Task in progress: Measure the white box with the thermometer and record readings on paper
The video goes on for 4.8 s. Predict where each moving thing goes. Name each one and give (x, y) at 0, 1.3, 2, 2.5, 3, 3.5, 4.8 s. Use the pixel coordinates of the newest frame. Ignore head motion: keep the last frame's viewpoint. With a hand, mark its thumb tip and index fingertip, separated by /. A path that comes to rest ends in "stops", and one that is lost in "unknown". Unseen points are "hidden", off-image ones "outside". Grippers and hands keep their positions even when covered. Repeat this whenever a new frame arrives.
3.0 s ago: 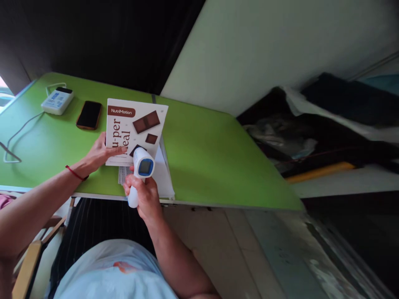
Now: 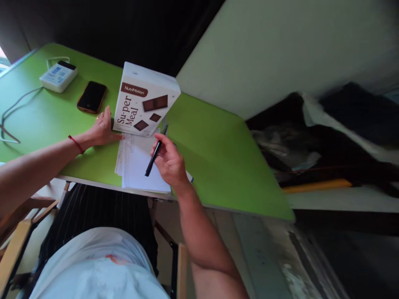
left hand: (126, 139)/(114, 109) (128, 154)/(113, 118) stops
right hand: (151, 153)/(149, 140) (135, 153)/(136, 156) (135, 152)/(138, 156) (135, 152)/(138, 156) (136, 151)/(140, 155) stops

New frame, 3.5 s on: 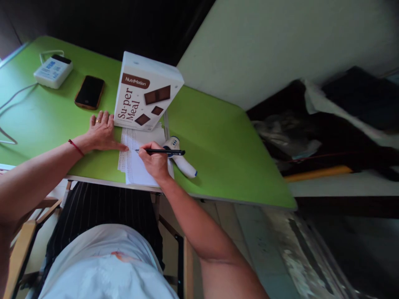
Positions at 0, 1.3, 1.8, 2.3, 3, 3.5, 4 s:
white Super Meal box: (146, 92) (146, 92) (146, 92) (141, 96) (144, 95) (149, 107) (149, 103)
white and blue infrared thermometer: (180, 158) (180, 158) (180, 158) (170, 145) (151, 162) (148, 158) (148, 156)
black pen: (160, 151) (161, 151) (163, 161) (149, 157) hidden hidden hidden
right hand: (137, 148)/(141, 152) (140, 147)/(142, 151) (150, 146)/(143, 146) (166, 149)/(169, 134) (132, 166)/(134, 158) (130, 160)/(134, 156) (127, 160)/(133, 158)

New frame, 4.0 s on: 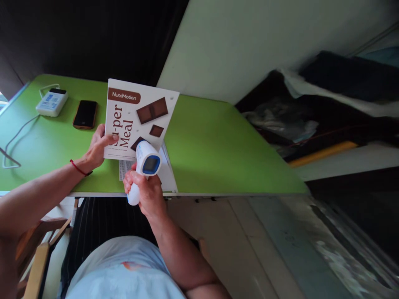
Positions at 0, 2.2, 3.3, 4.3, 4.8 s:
white Super Meal box: (138, 119) (133, 110) stops
white and blue infrared thermometer: (145, 165) (171, 161) stops
left hand: (117, 137)/(115, 129) (123, 133)/(113, 120) (130, 161)/(109, 123) (133, 162)/(108, 124) (133, 159)/(107, 124)

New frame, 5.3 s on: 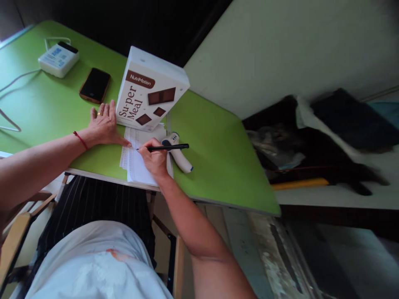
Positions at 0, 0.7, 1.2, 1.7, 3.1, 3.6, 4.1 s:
white Super Meal box: (150, 90) (150, 90) (150, 90) (150, 90) (150, 90) (145, 86) (137, 81)
white and blue infrared thermometer: (178, 154) (178, 154) (178, 154) (178, 154) (178, 154) (178, 154) (185, 141)
black pen: (163, 147) (165, 147) (164, 147) (166, 146) (179, 149) (152, 157) (152, 157)
right hand: (140, 146)/(143, 152) (142, 144)/(145, 151) (140, 145)/(144, 151) (142, 144)/(147, 150) (152, 140)/(151, 144) (160, 145)/(150, 136) (165, 149)/(168, 143)

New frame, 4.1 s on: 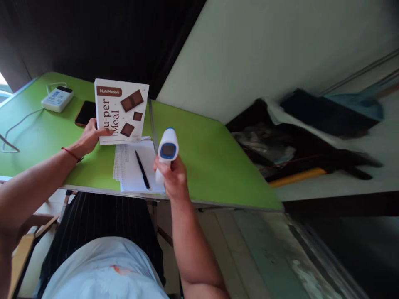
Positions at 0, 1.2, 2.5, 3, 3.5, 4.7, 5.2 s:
white Super Meal box: (121, 111) (132, 122) (127, 117) (132, 118) (134, 116) (141, 120) (141, 120)
white and blue infrared thermometer: (166, 152) (136, 158) (165, 162) (164, 156) (171, 167) stops
black pen: (142, 169) (142, 169) (142, 169) (142, 169) (140, 167) (151, 162) (145, 162)
left hand: (112, 133)/(108, 122) (117, 141)/(118, 129) (115, 137)/(110, 122) (118, 139)/(115, 118) (119, 138)/(120, 118) (123, 165)/(110, 132) (125, 166)/(110, 134)
right hand: (153, 161)/(156, 155) (121, 159)/(124, 167) (160, 168)/(164, 163) (155, 162)/(155, 157) (135, 166)/(132, 157) (137, 158)/(134, 156) (131, 162)/(133, 166)

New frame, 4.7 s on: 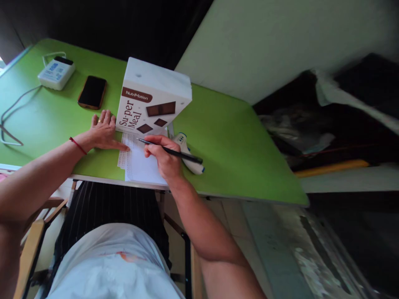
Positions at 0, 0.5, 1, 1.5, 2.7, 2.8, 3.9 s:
black pen: (171, 151) (164, 152) (162, 151) (164, 151) stops
right hand: (147, 144)/(143, 141) (139, 149)/(141, 153) (138, 149)/(140, 153) (139, 149)/(141, 153) (141, 148)/(142, 153) stops

